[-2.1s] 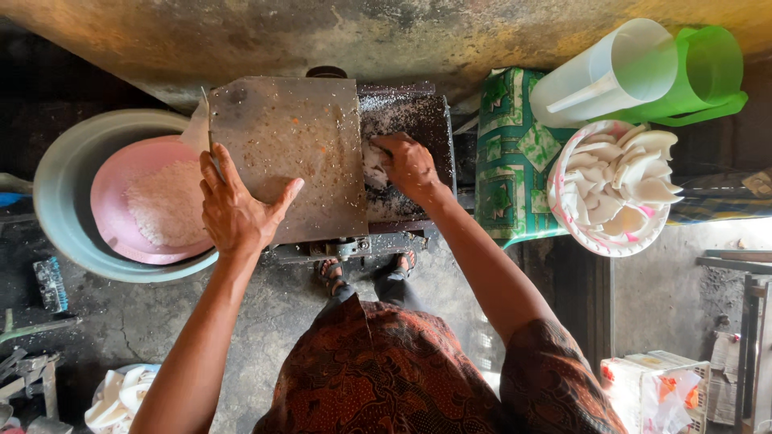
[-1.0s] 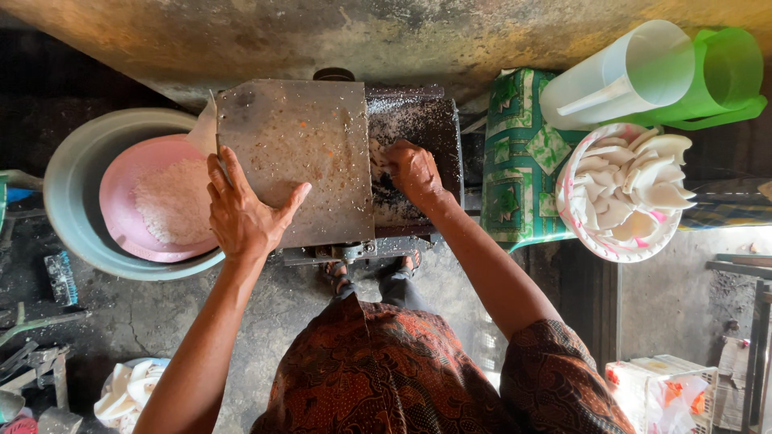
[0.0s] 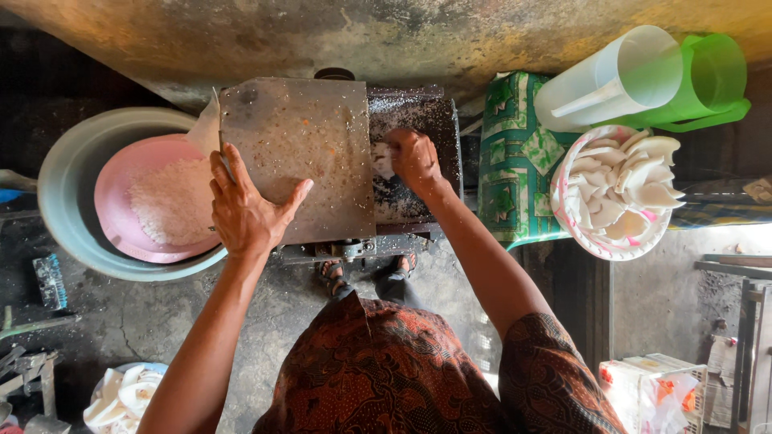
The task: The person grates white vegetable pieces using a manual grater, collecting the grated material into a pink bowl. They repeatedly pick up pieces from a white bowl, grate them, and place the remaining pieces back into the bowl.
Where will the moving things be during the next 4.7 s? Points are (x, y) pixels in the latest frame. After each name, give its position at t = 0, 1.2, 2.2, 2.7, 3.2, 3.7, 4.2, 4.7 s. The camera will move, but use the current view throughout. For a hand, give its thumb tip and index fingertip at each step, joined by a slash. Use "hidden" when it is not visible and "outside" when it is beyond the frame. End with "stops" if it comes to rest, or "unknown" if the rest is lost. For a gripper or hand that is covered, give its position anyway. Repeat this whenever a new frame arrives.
brown-speckled coconut piece: hidden hidden (573, 200) (585, 208) (488, 171) (402, 158) (388, 159) (382, 157)
left hand: (309, 185)/(227, 144) (311, 184)/(228, 142) (277, 183)/(231, 168) unknown
right hand: (397, 151)/(384, 143) (387, 158)/(387, 148) (562, 199)/(577, 189) (599, 200)/(591, 184) (502, 181)/(496, 131) (414, 160)/(405, 152) (397, 162)/(392, 154) (389, 161)/(389, 148)

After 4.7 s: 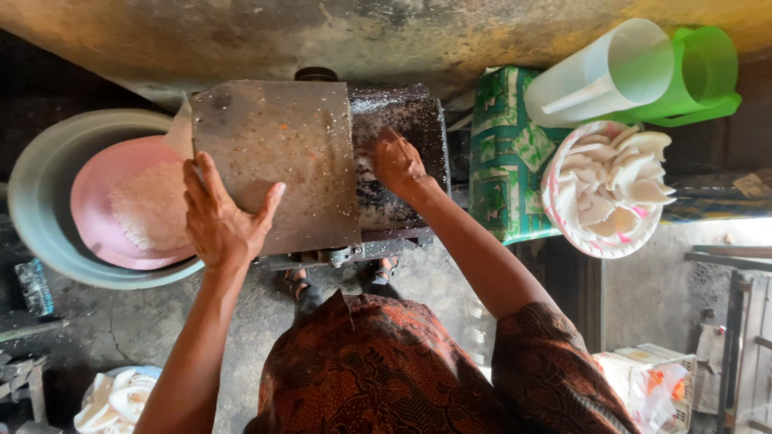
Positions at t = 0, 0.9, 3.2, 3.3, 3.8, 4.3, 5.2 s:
curved speckled coconut piece: hidden hidden (646, 182) (628, 170) (405, 181) (384, 169) (371, 158)
right hand: (373, 162)/(373, 148) (382, 154)/(384, 158) (653, 185)/(662, 170) (650, 179)/(651, 166) (428, 163)/(413, 155) (392, 160)/(390, 153) (389, 142)/(374, 141)

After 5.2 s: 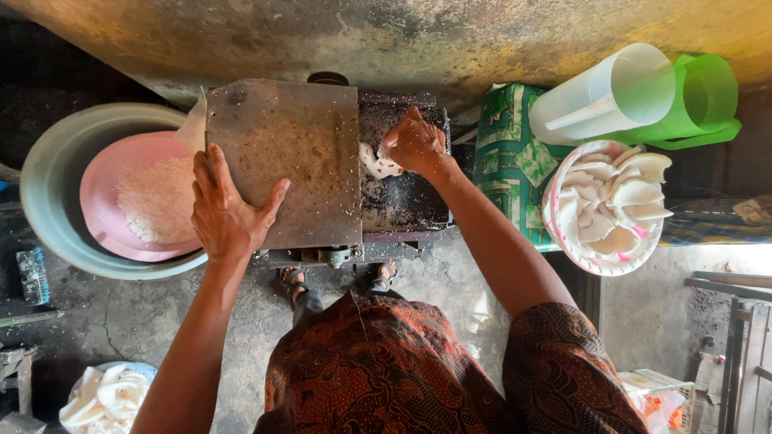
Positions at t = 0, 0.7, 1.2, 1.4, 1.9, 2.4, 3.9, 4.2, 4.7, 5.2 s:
curved speckled coconut piece: (379, 164) (378, 167) (374, 166) (372, 167) (384, 162) (379, 163) (375, 191) (373, 189) (372, 152) (373, 171)
right hand: (397, 149)/(382, 148) (401, 149)/(392, 148) (387, 151)/(391, 133) (381, 153)/(389, 134) (395, 159)/(396, 127) (391, 165)/(391, 138) (391, 197)/(377, 192) (390, 185)/(376, 182) (380, 150)/(373, 144) (384, 163)/(381, 157)

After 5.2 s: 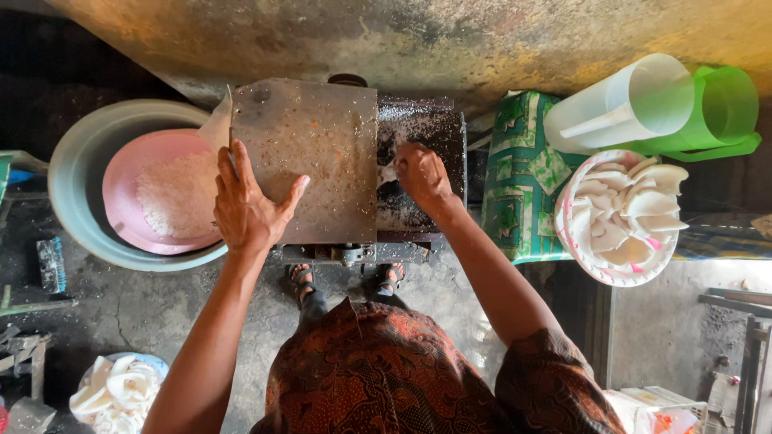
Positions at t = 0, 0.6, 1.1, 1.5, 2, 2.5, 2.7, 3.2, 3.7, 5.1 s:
curved speckled coconut piece: (388, 172) (386, 176) (380, 177) (376, 177) (371, 178) (371, 178) (371, 178) (371, 178) hidden hidden
broad brown-speckled coconut piece: hidden hidden (586, 222) (586, 222) (584, 212) (581, 218) (581, 216) (604, 211) (423, 164) (395, 165)
left hand: (307, 177)/(236, 138) (306, 177)/(236, 138) (307, 179)/(236, 139) (301, 181)/(240, 143) (282, 178)/(246, 164) unknown
right hand: (400, 164)/(397, 159) (401, 179)/(396, 179) (391, 179)/(388, 184) (467, 163)/(458, 160) (567, 210)/(588, 205) (568, 225)/(575, 212) (564, 220)/(575, 212) (606, 220)/(619, 197) (434, 181)/(435, 139) (419, 164)/(411, 140)

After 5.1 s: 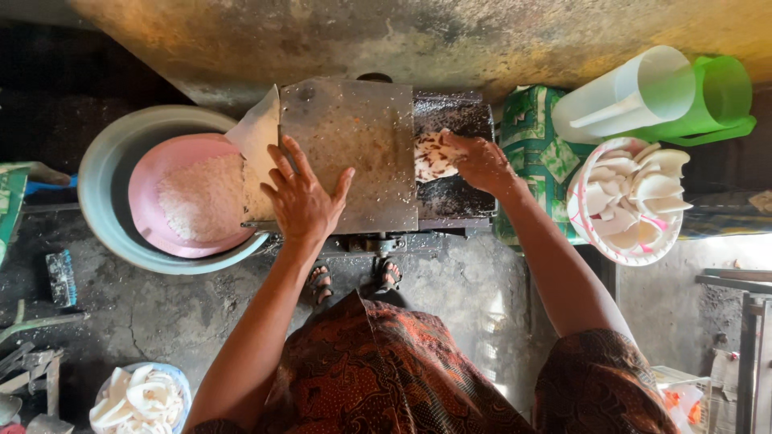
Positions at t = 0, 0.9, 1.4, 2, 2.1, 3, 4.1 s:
broad brown-speckled coconut piece: (433, 157) (426, 158) (422, 161) (426, 160) (425, 162) (422, 168) (416, 169)
right hand: (453, 155)/(442, 134) (438, 157)/(428, 141) (426, 162)/(430, 148) (452, 163)/(444, 153) (453, 160)/(443, 161) (440, 164)/(432, 168) (424, 167)/(422, 165)

